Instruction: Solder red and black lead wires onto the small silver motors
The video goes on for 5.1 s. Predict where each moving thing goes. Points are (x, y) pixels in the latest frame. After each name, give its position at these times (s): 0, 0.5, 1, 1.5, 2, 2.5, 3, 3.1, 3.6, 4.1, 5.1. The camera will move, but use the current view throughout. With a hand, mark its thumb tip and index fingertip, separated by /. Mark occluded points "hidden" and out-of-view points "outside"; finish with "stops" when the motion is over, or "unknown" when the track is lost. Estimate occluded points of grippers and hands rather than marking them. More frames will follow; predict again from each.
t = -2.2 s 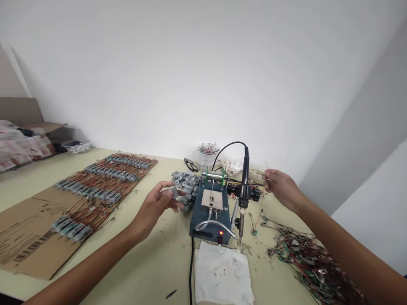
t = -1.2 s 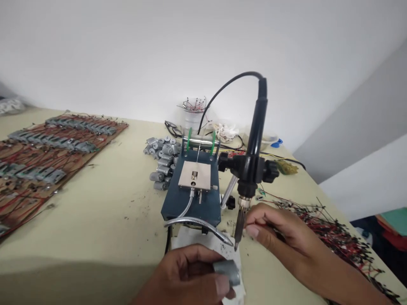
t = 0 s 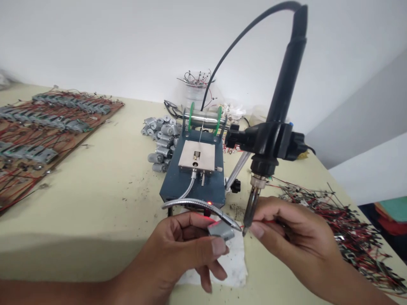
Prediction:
small silver motor: (221, 231) (223, 235) (224, 235) (222, 234) (222, 234) (223, 234) (224, 236) (223, 236) (225, 252) outside (224, 262)
red lead wire with metal tab: (248, 227) (248, 227) (252, 226) (253, 225) (253, 226) (259, 226) (257, 227) (257, 227) (263, 246) outside (268, 283)
black and red lead with small circuit board: hidden hidden hidden hidden hidden hidden hidden hidden hidden (287, 167) (308, 205)
left hand: (236, 245)/(221, 236) (238, 250)/(220, 239) (233, 251)/(220, 238) (233, 250)/(221, 239) (234, 251)/(219, 237) (235, 256)/(221, 238) (235, 258)/(222, 238) (236, 255)/(220, 237) (232, 270)/(211, 246) outside/(228, 299) (227, 242)/(226, 251)
right hand: (248, 224)/(251, 233) (249, 226)/(252, 235) (252, 227)/(254, 233) (248, 226)/(250, 234) (249, 226)/(252, 233) (253, 224)/(255, 233) (249, 225)/(254, 236) (248, 226)/(253, 236) (262, 241)/(270, 249) (284, 170)/(272, 170) (309, 188)/(308, 197)

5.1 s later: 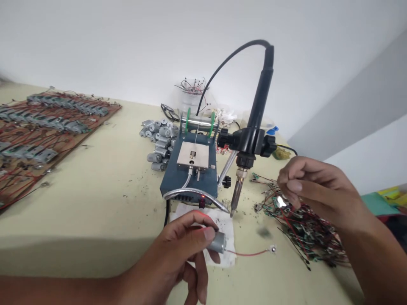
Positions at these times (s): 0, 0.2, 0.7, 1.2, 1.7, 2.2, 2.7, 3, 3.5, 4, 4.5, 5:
small silver motor: (216, 241) (218, 235) (219, 226) (216, 223) (215, 221) (216, 217) (216, 218) (216, 219) (213, 228) (213, 226) (213, 225) (214, 219)
red lead wire with metal tab: (251, 253) (250, 241) (239, 223) (237, 220) (235, 218) (237, 216) (238, 215) (237, 216) (235, 225) (233, 223) (233, 221) (234, 218)
black and red lead with small circuit board: (282, 193) (264, 216) (242, 223) (240, 220) (239, 218) (240, 213) (241, 215) (240, 218) (241, 225) (239, 223) stops
left hand: (219, 225)/(218, 234) (222, 224)/(219, 236) (225, 226)/(225, 225) (225, 228)/(222, 224) (225, 225)/(222, 224) (223, 221)/(219, 221) (224, 223)/(219, 221) (225, 223)/(216, 221) (224, 234)/(207, 229) (223, 231)/(207, 225) (223, 228)/(211, 222) (227, 223)/(219, 222)
right hand: (283, 180)/(283, 186) (264, 221)/(267, 222) (242, 232)/(244, 228) (237, 228)/(241, 224) (238, 218)/(242, 223) (237, 215)/(243, 218) (238, 218)/(244, 221) (237, 224)/(245, 223) (239, 230)/(246, 232) (236, 230)/(242, 230) (237, 228)/(243, 229) (237, 224)/(244, 225)

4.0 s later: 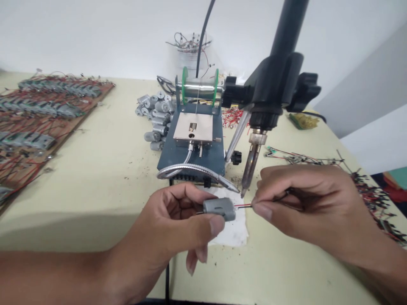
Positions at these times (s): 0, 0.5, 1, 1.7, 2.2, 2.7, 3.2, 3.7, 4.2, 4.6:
small silver motor: (219, 209) (219, 208) (219, 202) (221, 196) (221, 196) (220, 196) (221, 196) (221, 196) (222, 198) (227, 212)
red lead wire with metal tab: (245, 206) (244, 203) (246, 200) (251, 192) (252, 192) (250, 192) (250, 193) (250, 192) (250, 193) (254, 207)
black and red lead with small circuit board: (252, 205) (252, 205) (253, 202) (255, 198) (255, 199) (255, 199) (255, 198) (255, 197) (254, 199) (259, 211)
left hand: (231, 215)/(213, 207) (231, 213)/(217, 204) (237, 207)/(226, 206) (233, 203)/(227, 195) (234, 203)/(228, 190) (232, 209)/(226, 190) (234, 205)/(229, 195) (233, 205)/(229, 194) (233, 207)/(226, 206) (243, 227)/(218, 211)
right hand: (248, 213)/(257, 213) (250, 211)/(258, 213) (250, 206)/(259, 208) (252, 204)/(263, 206) (251, 203)/(261, 205) (249, 205)/(260, 203) (250, 209)/(261, 204) (251, 205)/(265, 206) (252, 205)/(262, 206) (259, 218)/(276, 220)

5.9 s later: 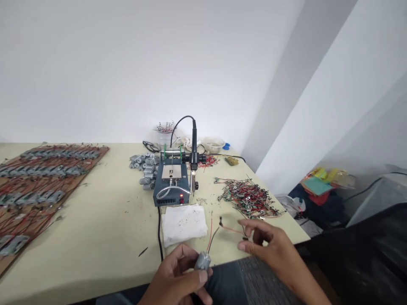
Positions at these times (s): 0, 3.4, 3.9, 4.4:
small silver motor: (203, 262) (3, 248) stops
left hand: (210, 272)/(199, 268) (84, 210)/(78, 200) (148, 184)/(143, 185) (149, 185)/(144, 189)

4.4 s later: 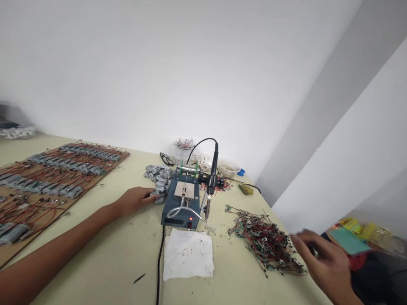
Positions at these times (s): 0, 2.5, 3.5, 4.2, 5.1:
small silver motor: (156, 196) hidden (197, 232) stops
red lead wire with metal tab: hidden (222, 174) (215, 223) (213, 227) (211, 227)
right hand: (292, 238)/(296, 248) (216, 171)/(216, 172) (213, 224)/(214, 229) (211, 229)/(212, 233) (210, 228)/(210, 231)

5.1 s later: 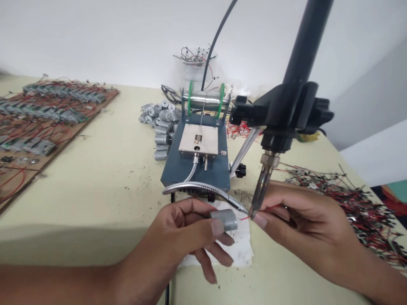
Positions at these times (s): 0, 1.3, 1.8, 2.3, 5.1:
red lead wire with metal tab: (254, 214) (268, 213) (268, 214) (267, 214) hidden
left hand: (235, 218)/(225, 225) (233, 213)/(227, 230) (236, 212)/(228, 234) (237, 216)/(232, 226) unknown
right hand: (252, 215)/(254, 222) (260, 209)/(261, 217) (262, 213)/(266, 220) (262, 214)/(266, 222) (337, 159)/(319, 162)

